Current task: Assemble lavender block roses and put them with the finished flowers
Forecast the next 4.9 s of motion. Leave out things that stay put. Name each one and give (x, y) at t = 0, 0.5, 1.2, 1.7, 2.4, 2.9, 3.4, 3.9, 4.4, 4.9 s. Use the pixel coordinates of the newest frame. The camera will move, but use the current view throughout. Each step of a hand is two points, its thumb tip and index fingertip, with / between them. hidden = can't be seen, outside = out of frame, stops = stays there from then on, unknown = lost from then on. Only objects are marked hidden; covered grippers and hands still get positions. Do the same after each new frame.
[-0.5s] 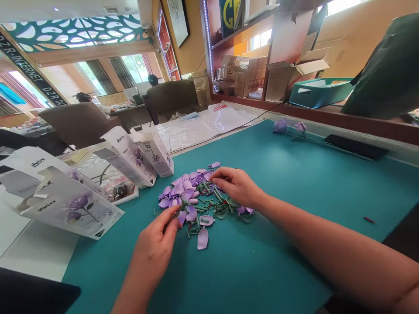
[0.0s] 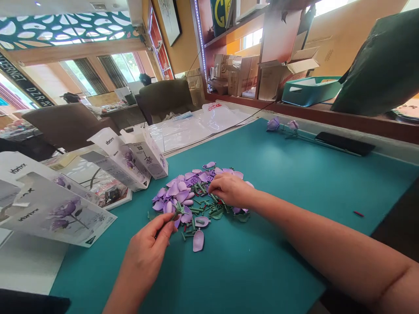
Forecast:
green block rose stem: (175, 214) (174, 212) (177, 213) (176, 215) (186, 218) (187, 218) (187, 217) stops
left hand: (174, 220)/(175, 216) (172, 219)/(171, 215) (177, 219)/(179, 215) (175, 221)/(180, 218) (184, 225)/(188, 221) (185, 225)/(188, 224) (186, 224)/(190, 223) (187, 223)/(191, 224) (187, 224)/(193, 222) (187, 223)/(190, 217)
right hand: (213, 191)/(209, 195) (209, 199)/(210, 204) (198, 203)/(201, 203) (199, 201)/(196, 201) (194, 209)/(194, 212) (194, 210)/(193, 212) (193, 211)/(193, 214) (193, 214)/(194, 217) (193, 216)/(195, 218) (197, 208)/(199, 210)

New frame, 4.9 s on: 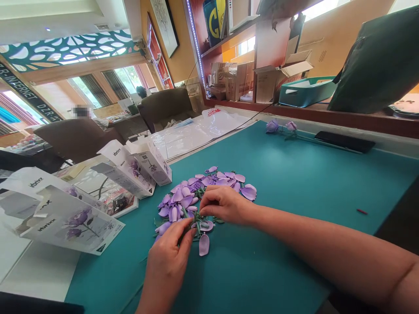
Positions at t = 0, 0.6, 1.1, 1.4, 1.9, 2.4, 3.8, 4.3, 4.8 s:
green block rose stem: (195, 221) (182, 224) (179, 217) (169, 214) (170, 213) (177, 214) (188, 217) (190, 217) (192, 215)
left hand: (192, 227)/(195, 221) (180, 229)/(185, 227) (183, 225)/(183, 225) (176, 219)/(176, 218) (176, 219)/(177, 218) (180, 220)/(179, 220) (188, 224)/(190, 210) stops
right hand: (201, 212)/(203, 214) (209, 188)/(211, 191) (214, 173)/(213, 178) (213, 192)/(210, 197) (219, 204)/(213, 208) (217, 206)/(218, 208) (193, 220)/(200, 218) (196, 217)/(200, 219) (197, 218)/(201, 219)

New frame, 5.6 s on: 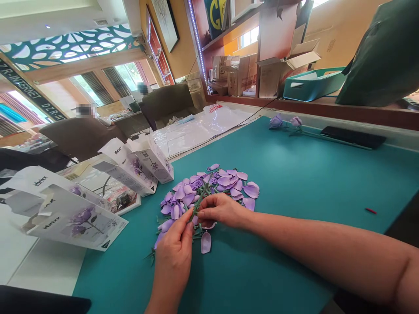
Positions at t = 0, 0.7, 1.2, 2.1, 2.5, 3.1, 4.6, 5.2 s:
green block rose stem: (194, 212) (194, 212) (187, 213) (180, 214) (181, 214) (183, 215) (183, 217) (186, 217)
left hand: (192, 223)/(193, 209) (192, 223)/(192, 209) (187, 222)/(188, 209) (180, 221)/(182, 210) (180, 221)/(181, 210) (182, 221)/(183, 210) (184, 224)/(186, 216) (185, 223)/(190, 218)
right hand: (197, 217)/(200, 218) (198, 216)/(201, 217) (204, 203)/(205, 206) (217, 193)/(214, 196) (218, 207)/(216, 210) (219, 209)/(215, 213) (198, 217)/(195, 212) (193, 222)/(199, 218)

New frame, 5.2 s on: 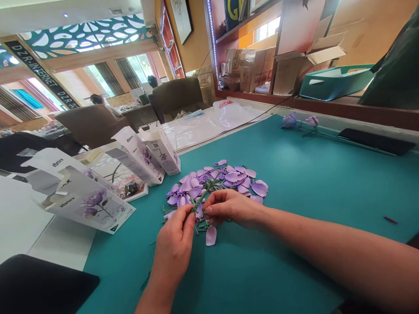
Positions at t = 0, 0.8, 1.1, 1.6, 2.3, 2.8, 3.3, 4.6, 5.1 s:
green block rose stem: (194, 208) (198, 209) (198, 210) (199, 209) (198, 209) (199, 209) (199, 210) (199, 209) (179, 201)
left hand: (193, 214)/(197, 210) (195, 217)/(199, 208) (196, 217)/(200, 209) (197, 217)/(200, 208) (200, 220)/(198, 205) (200, 218)/(197, 205) (200, 218)/(197, 205) (199, 216)/(198, 207) (183, 208)/(181, 205)
right hand: (202, 213)/(207, 210) (204, 213)/(208, 214) (203, 215)/(207, 214) (203, 213)/(207, 214) (203, 214)/(208, 214) (203, 212)/(208, 213) (204, 211)/(207, 212) (202, 209)/(206, 214) (223, 180)/(219, 182)

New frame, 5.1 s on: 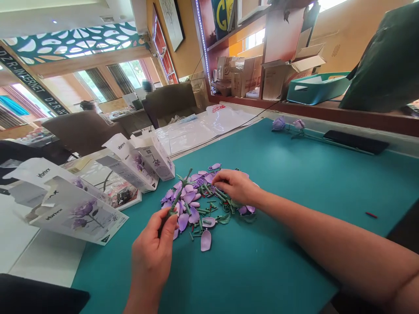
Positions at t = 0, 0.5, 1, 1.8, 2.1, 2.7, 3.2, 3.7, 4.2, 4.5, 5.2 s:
green block rose stem: (172, 208) (170, 208) (176, 210) (182, 210) (188, 212) stops
left hand: (176, 214)/(175, 211) (173, 215)/(170, 209) (179, 215)/(177, 212) (183, 216)/(181, 210) (188, 219)/(187, 212) (190, 220)/(189, 211) (190, 220)/(189, 211) (191, 221)/(191, 210) (192, 220)/(192, 210) (191, 220)/(193, 211) (190, 219)/(188, 211)
right hand: (216, 184)/(212, 187) (227, 182)/(226, 185) (219, 217)/(218, 217) (201, 208)/(203, 204) (197, 212)/(202, 207) (197, 216)/(202, 209) (196, 216)/(203, 211) (196, 217)/(202, 212) (195, 217)/(202, 212) (197, 212)/(199, 210) (198, 206)/(197, 209)

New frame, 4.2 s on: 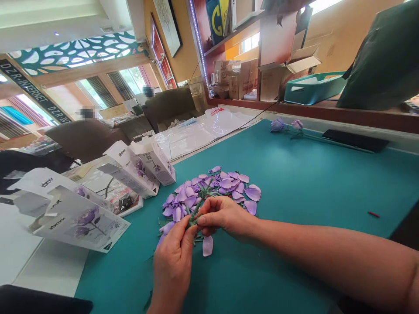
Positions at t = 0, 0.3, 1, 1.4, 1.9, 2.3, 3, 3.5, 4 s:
green block rose stem: (191, 218) (190, 217) (189, 219) (172, 217) (174, 220) (179, 220) (182, 220) (187, 224) (189, 226)
curved green sepal piece: hidden hidden hidden hidden hidden hidden (212, 194) (207, 204) (209, 205)
left hand: (193, 226)/(193, 215) (192, 226)/(194, 216) (190, 225)/(189, 216) (176, 223)/(172, 220) (182, 224)/(180, 226) (184, 222)/(184, 228) (186, 225)/(185, 226) (195, 228)/(191, 225) (197, 228)/(196, 233)
right hand: (195, 223)/(202, 217) (197, 218)/(199, 216) (198, 211)/(197, 214) (216, 193)/(214, 197) (226, 200)/(225, 204) (228, 203)/(228, 206) (222, 208)/(219, 209) (198, 223)/(202, 217) (195, 222)/(201, 221)

